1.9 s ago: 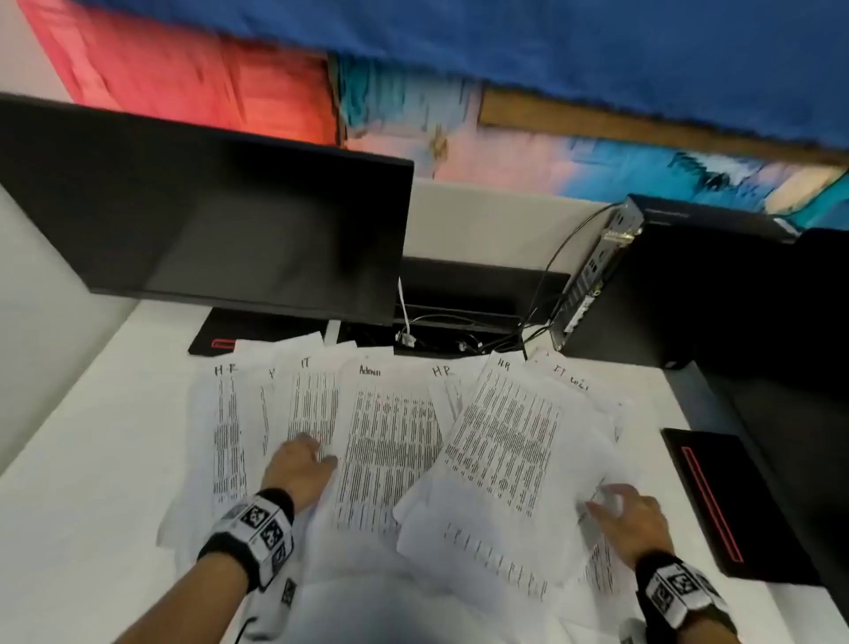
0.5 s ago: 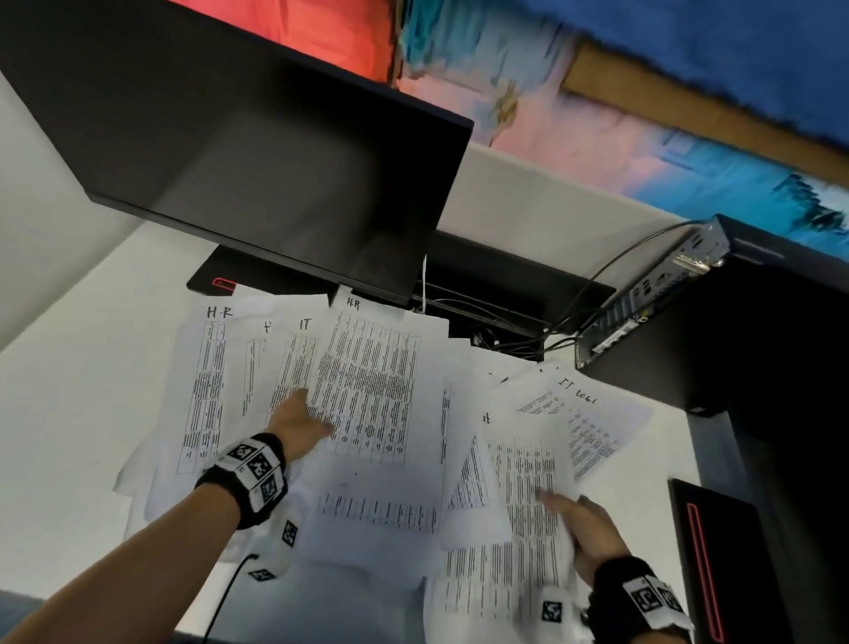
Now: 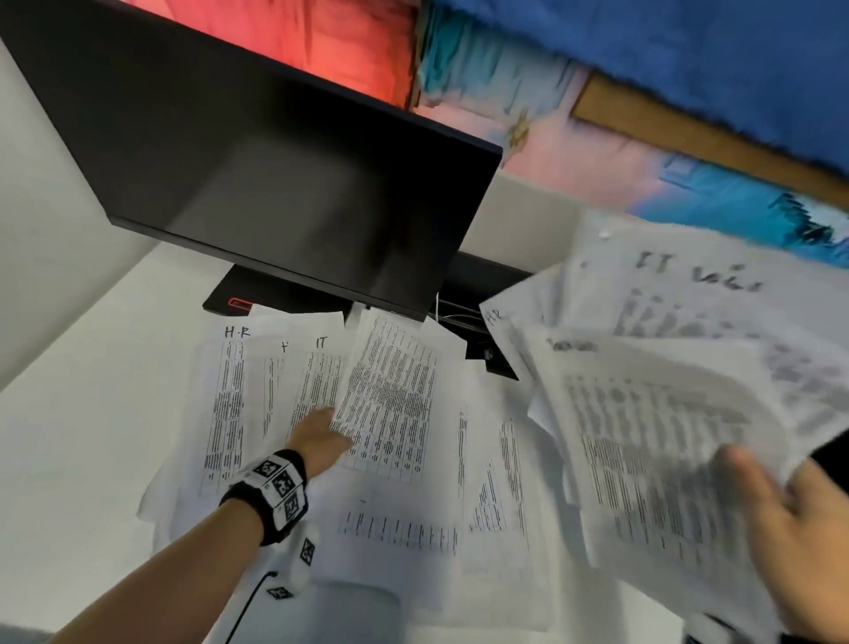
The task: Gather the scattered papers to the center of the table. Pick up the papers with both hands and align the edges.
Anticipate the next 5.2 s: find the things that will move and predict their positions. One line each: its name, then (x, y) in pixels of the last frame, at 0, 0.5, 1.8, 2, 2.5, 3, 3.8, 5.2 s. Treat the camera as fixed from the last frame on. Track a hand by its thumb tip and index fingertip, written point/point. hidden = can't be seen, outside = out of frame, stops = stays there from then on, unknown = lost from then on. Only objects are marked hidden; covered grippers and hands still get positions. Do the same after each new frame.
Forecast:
stack of printed white papers: (418, 451) (378, 470) (387, 465) (410, 466) (410, 454) (448, 461) (483, 456) (441, 384)
left hand: (352, 443)/(335, 414) (357, 389)/(354, 398) (291, 407)/(220, 392) (316, 428)/(278, 401) (249, 413)/(255, 388) (404, 441)/(365, 397) (423, 425)/(431, 377) (401, 316)/(391, 282)
right hand: (729, 437)/(721, 422) (506, 484)/(503, 484) (482, 482)/(485, 486) (486, 489)/(492, 490) (508, 492)/(517, 492) (526, 470)/(521, 488) (535, 491)/(521, 472) (496, 378)/(503, 348)

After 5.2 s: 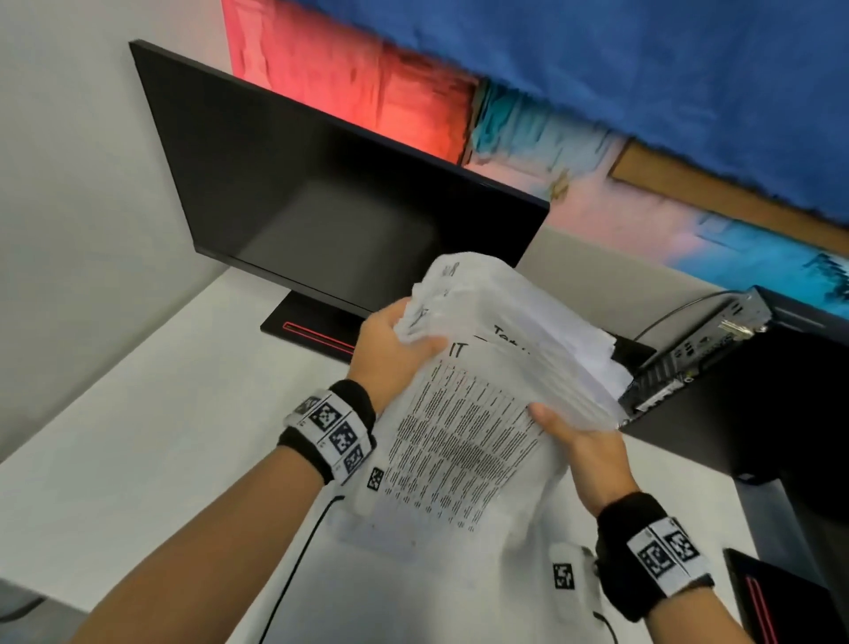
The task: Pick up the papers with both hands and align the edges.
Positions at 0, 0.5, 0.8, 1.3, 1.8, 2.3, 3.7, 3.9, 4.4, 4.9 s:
stack of printed white papers: (484, 412) (466, 379) (491, 403) (504, 385) (502, 386) (487, 400) (482, 399) (477, 390) (488, 389) (484, 395)
left hand: (451, 345)/(444, 314) (376, 326)/(364, 298) (330, 336)/(359, 336) (388, 365)/(381, 344) (396, 363)/(391, 349) (386, 370)/(373, 345) (401, 370)/(388, 354) (396, 359)/(370, 338) (413, 367)/(400, 350) (392, 356)/(380, 333)
right hand: (536, 410)/(542, 383) (540, 474)/(515, 476) (571, 454)/(561, 443) (579, 428)/(592, 396) (574, 435)/(589, 416) (535, 448)/(552, 424) (534, 432)/(542, 415) (532, 428)/(553, 402) (542, 442)/(549, 418) (564, 430)/(571, 413)

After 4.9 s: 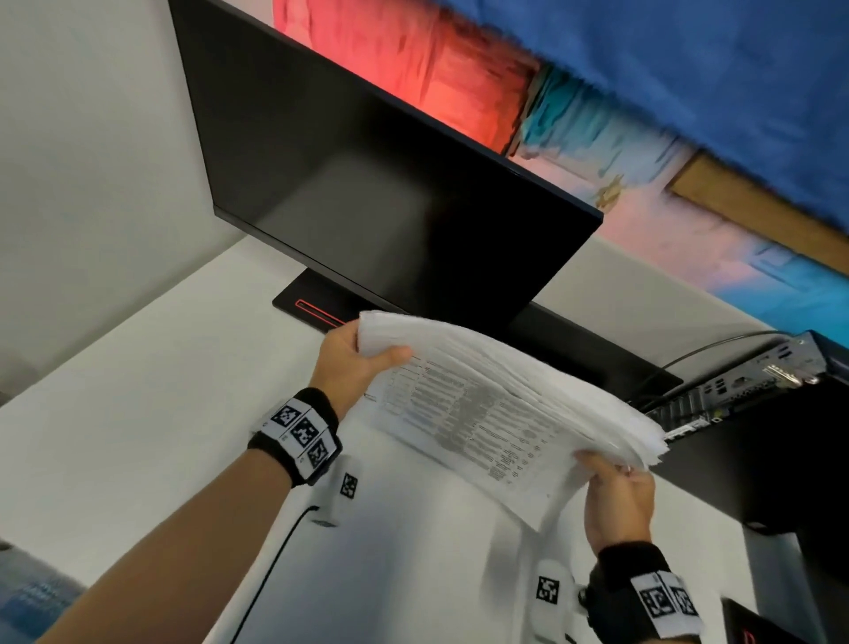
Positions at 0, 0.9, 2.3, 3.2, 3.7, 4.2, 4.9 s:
stack of printed white papers: (497, 409) (472, 405) (489, 411) (483, 418) (492, 403) (494, 405) (506, 412)
left hand: (406, 355)/(396, 328) (388, 305)/(383, 312) (417, 324)/(422, 341) (400, 308)/(405, 331) (432, 345)/(415, 329) (423, 350)/(403, 346) (479, 344)/(435, 341)
right hand: (576, 456)/(586, 439) (558, 446)/(583, 390) (551, 452)/(569, 430) (602, 421)/(589, 420) (538, 439)/(558, 423) (539, 450)/(552, 441) (543, 445)/(562, 385)

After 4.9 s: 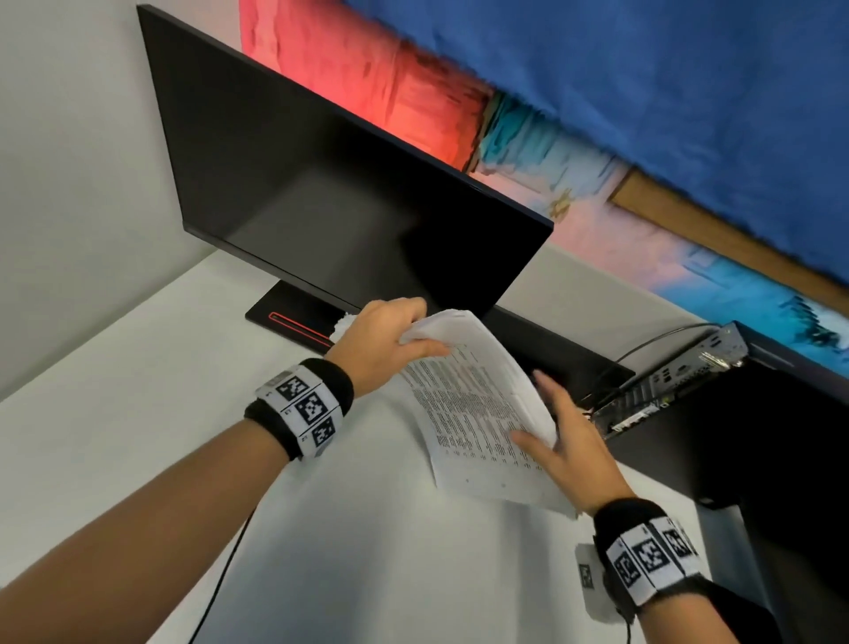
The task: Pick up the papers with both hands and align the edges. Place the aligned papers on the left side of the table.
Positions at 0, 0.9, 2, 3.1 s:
stack of printed white papers: (478, 405) (525, 363) (473, 392) (311, 337)
left hand: (451, 343)/(409, 342) (423, 406)/(419, 386) (405, 287)/(401, 283) (222, 357)/(224, 367)
right hand: (513, 434)/(527, 378) (515, 449)/(504, 452) (449, 459)/(450, 455) (327, 416)/(338, 414)

